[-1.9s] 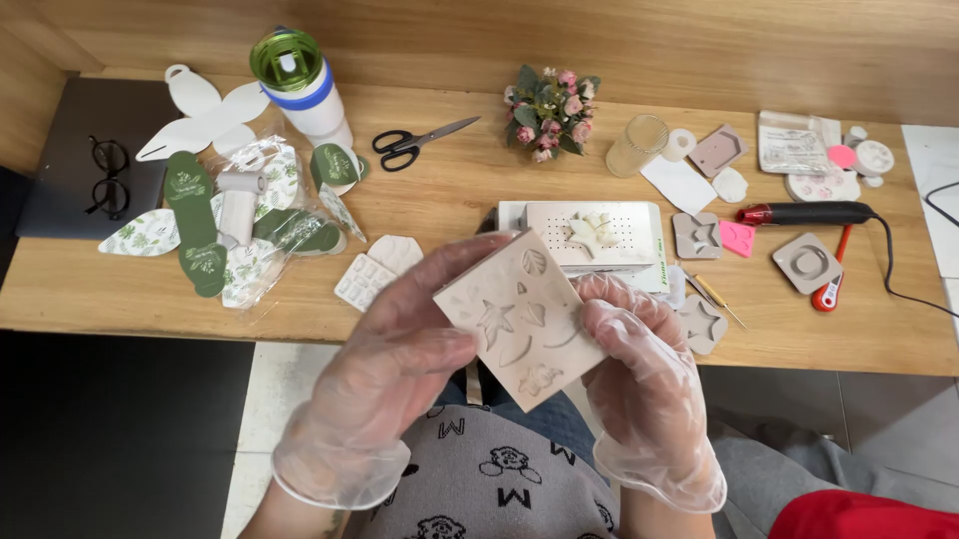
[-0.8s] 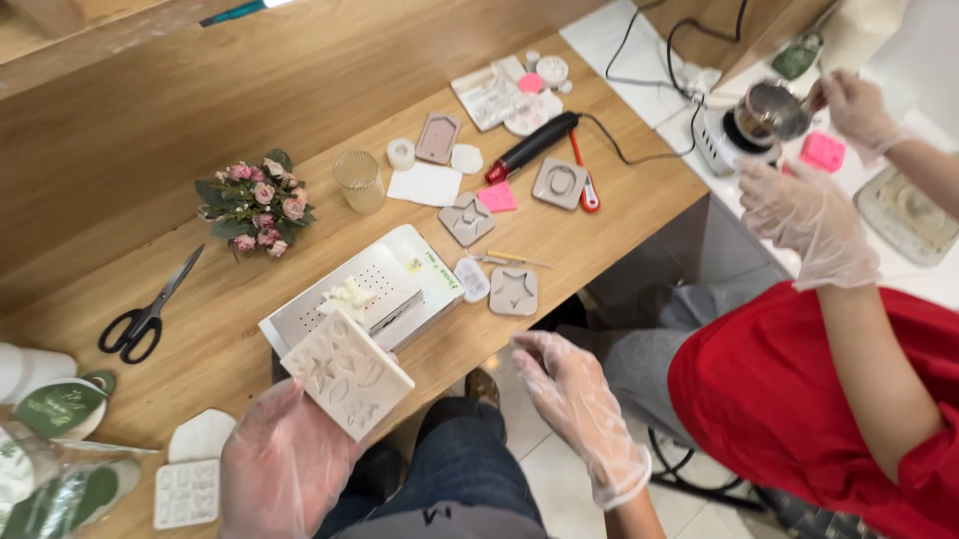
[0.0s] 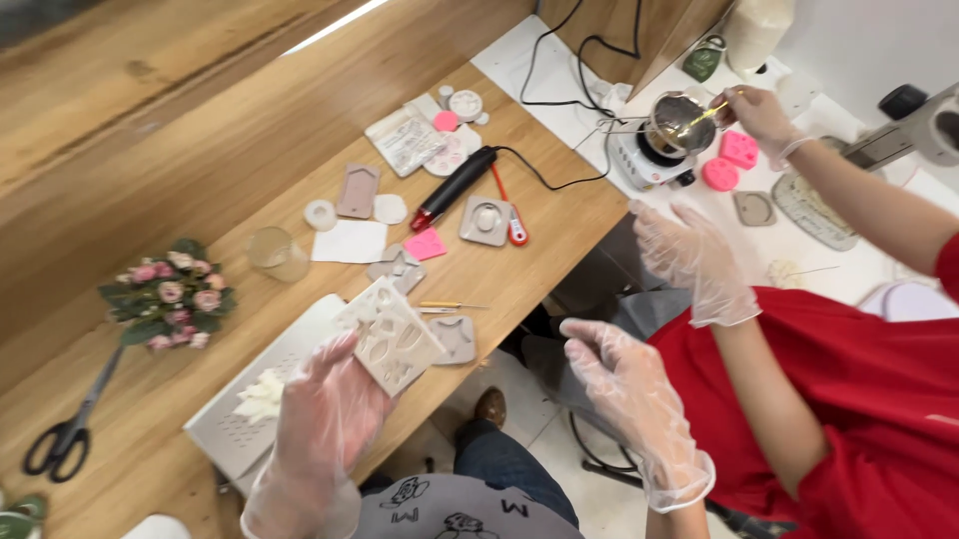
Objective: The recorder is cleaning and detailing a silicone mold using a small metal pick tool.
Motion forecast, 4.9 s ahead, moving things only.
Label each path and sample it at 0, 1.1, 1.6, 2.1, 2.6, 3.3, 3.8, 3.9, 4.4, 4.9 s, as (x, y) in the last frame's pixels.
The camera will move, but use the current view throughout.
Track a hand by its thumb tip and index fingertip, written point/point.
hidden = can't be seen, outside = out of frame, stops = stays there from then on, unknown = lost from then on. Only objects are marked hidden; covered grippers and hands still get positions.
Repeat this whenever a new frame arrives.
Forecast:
pale silicone leaf mold: (391, 335) (587, 203) (567, 181) (573, 167) (587, 166) (613, 143) (636, 103) stops
long gold spoon: (700, 117) (700, 117) (682, 116) (692, 119) (697, 127) (699, 132) (729, 82) (723, 82) (710, 91) (706, 93)
left hand: (350, 346)/(373, 323) (571, 195)/(589, 198) (553, 169)/(564, 182) (558, 154)/(571, 169) (573, 154)/(587, 167) (600, 129)/(616, 141) (634, 93)/(641, 99) (633, 100)/(639, 103) (624, 104)/(635, 104) (622, 105)/(632, 105)
right hand: (578, 353)/(571, 333) (741, 111)/(752, 67) (699, 101)/(702, 115) (731, 148)/(738, 145) (731, 138)/(719, 135) (734, 139)/(727, 140) (790, 98)/(781, 94) (788, 97)/(777, 93) (776, 110)/(762, 107) (779, 110)/(769, 112)

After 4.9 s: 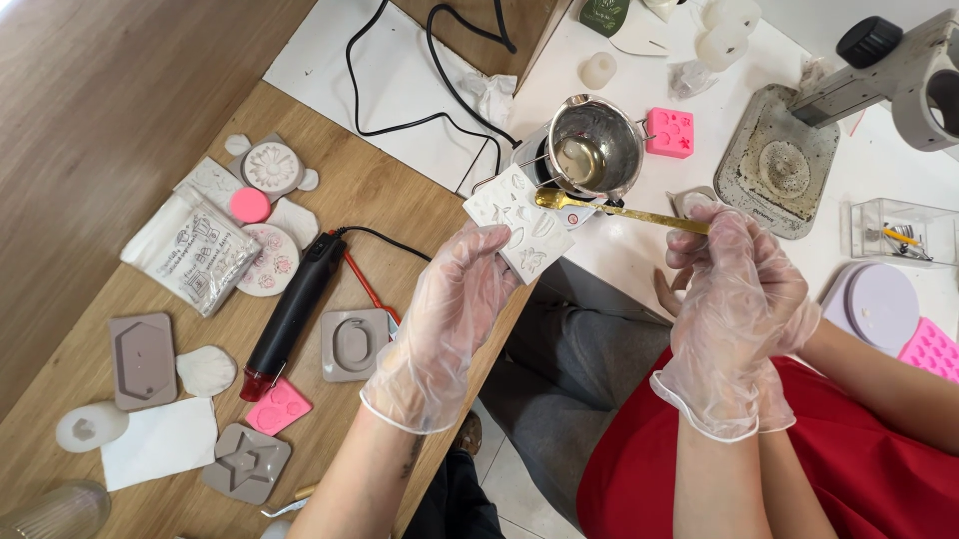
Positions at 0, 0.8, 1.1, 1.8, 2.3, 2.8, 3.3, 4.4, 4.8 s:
pale silicone leaf mold: (518, 223) (516, 223) (518, 226) (519, 226) (518, 226) (518, 227) (512, 225) (504, 221) (499, 215)
left hand: (497, 239)/(515, 218) (492, 237)/(510, 220) (489, 238)/(516, 216) (492, 239)/(520, 210) (491, 239)/(520, 216) (492, 240)/(517, 214) (485, 238)/(512, 216) (477, 236)/(500, 217) (470, 232)/(499, 206)
right hand: (731, 221)/(715, 216) (728, 221)/(721, 213) (727, 230)/(717, 220) (702, 244)/(695, 236) (698, 238)/(689, 229) (697, 236)/(690, 227) (703, 230)/(695, 219) (699, 235)/(689, 228) (730, 220)/(708, 211)

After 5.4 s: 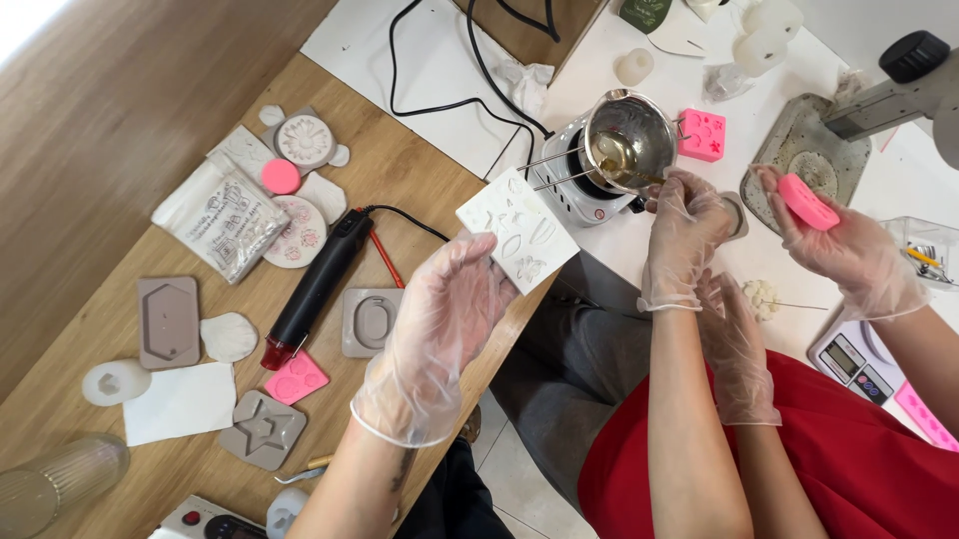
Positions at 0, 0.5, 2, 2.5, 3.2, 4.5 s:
pale silicone leaf mold: (518, 231) (477, 282) outside outside outside outside
long gold spoon: (632, 177) (612, 168) (612, 168) hidden hidden hidden
left hand: (486, 245)/(510, 210) (445, 310)/(468, 244) outside outside outside outside
right hand: (672, 178)/(670, 168) (662, 214)/(649, 208) outside outside outside outside

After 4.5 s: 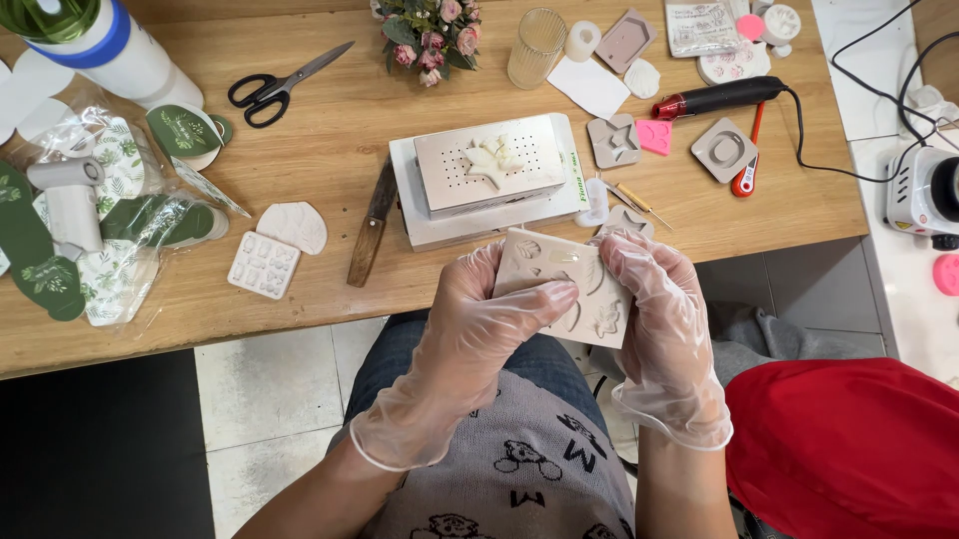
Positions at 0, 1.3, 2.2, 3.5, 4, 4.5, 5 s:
left hand: (577, 297)/(562, 279) (572, 298)/(568, 273) (521, 221)/(528, 282) (517, 223)/(530, 280) (513, 229)/(530, 280) (516, 249)/(534, 253) (515, 248)/(536, 255)
right hand: (614, 248)/(611, 259) (624, 252)/(612, 235) (615, 243)/(611, 268) (627, 244)/(611, 251) stops

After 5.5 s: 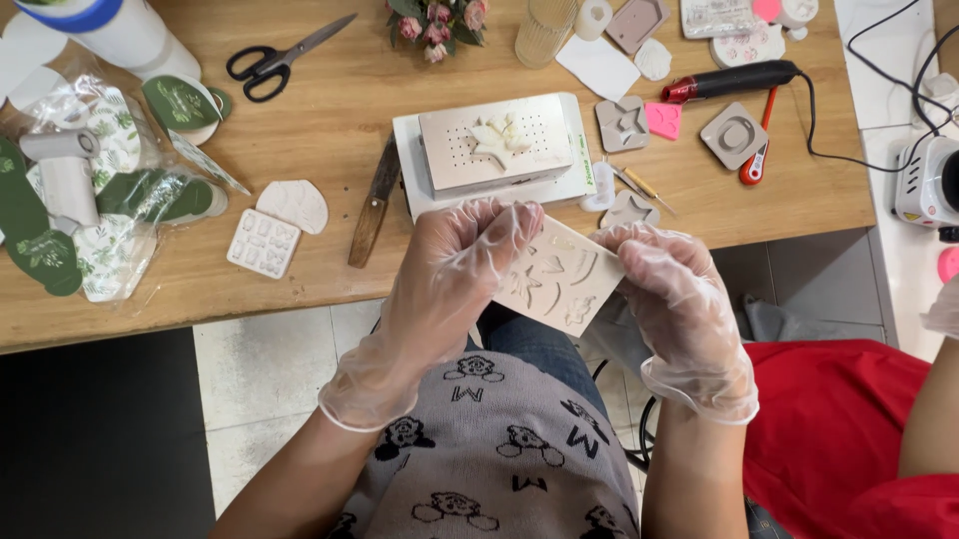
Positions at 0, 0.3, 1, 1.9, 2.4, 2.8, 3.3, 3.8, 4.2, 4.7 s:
pale silicone leaf mold: (553, 273) (554, 266) (556, 274) (554, 312) (554, 312) (557, 310) (553, 307) (537, 262) (531, 253) (553, 223)
left hand: (535, 220)/(532, 259) (545, 231)/(557, 242) (550, 277)/(557, 248) (562, 313)/(561, 293) (560, 316)/(556, 293) (564, 314)/(562, 289) (560, 304)/(559, 281) (527, 258)/(544, 232) (527, 258)/(537, 224) (501, 246)/(522, 216)
right hand: (618, 251)/(590, 247) (618, 257)/(597, 238) (638, 260)/(613, 237) (606, 268)/(596, 268) (611, 263)/(584, 250) (612, 260)/(586, 247) (603, 259)/(582, 245) (640, 210)/(585, 240) (635, 233)/(570, 201) (616, 217)/(594, 172)

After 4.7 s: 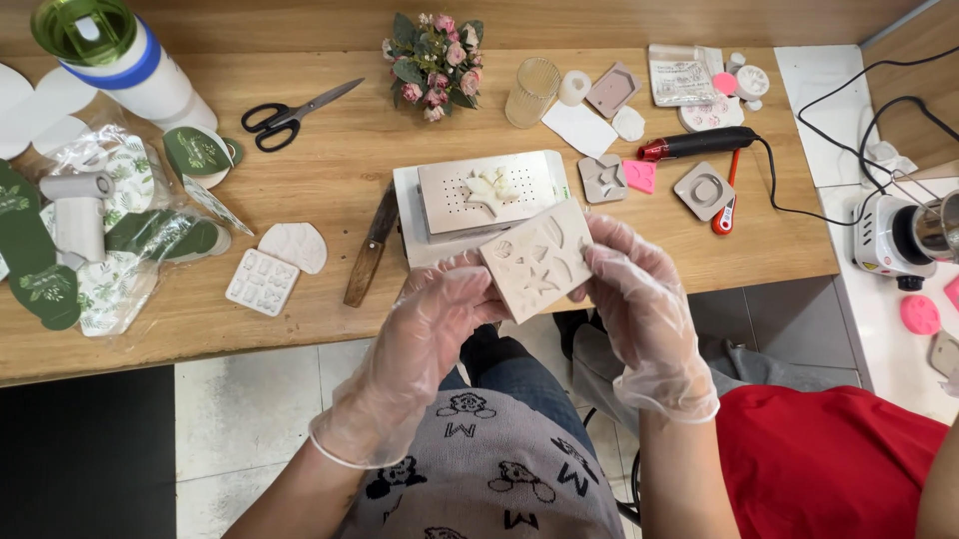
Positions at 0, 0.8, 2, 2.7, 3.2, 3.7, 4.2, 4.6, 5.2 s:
pale silicone leaf mold: (539, 260) (429, 271) (412, 228) (446, 211) (469, 246) (476, 307) (480, 318) (473, 300) (485, 302)
metal pick tool with wooden handle: (618, 225) (618, 225) (618, 225) (600, 286) (605, 283) (579, 266) (581, 271) (616, 256) (593, 287)
left hand: (494, 280)/(512, 254) (407, 299)/(430, 241) (416, 295)/(406, 222) (464, 281)/(446, 194) (388, 266)/(447, 209) (467, 286)/(485, 265) (481, 290)/(490, 276) (479, 278)/(481, 260) (485, 277)/(491, 266)
right hand: (597, 256)/(575, 217) (556, 230)/(528, 186) (636, 255)/(642, 254) (552, 249)/(514, 254) (548, 253)/(528, 257) (535, 256)/(526, 261) (537, 263)/(526, 270) (571, 234)/(553, 230) (546, 271)/(533, 265)

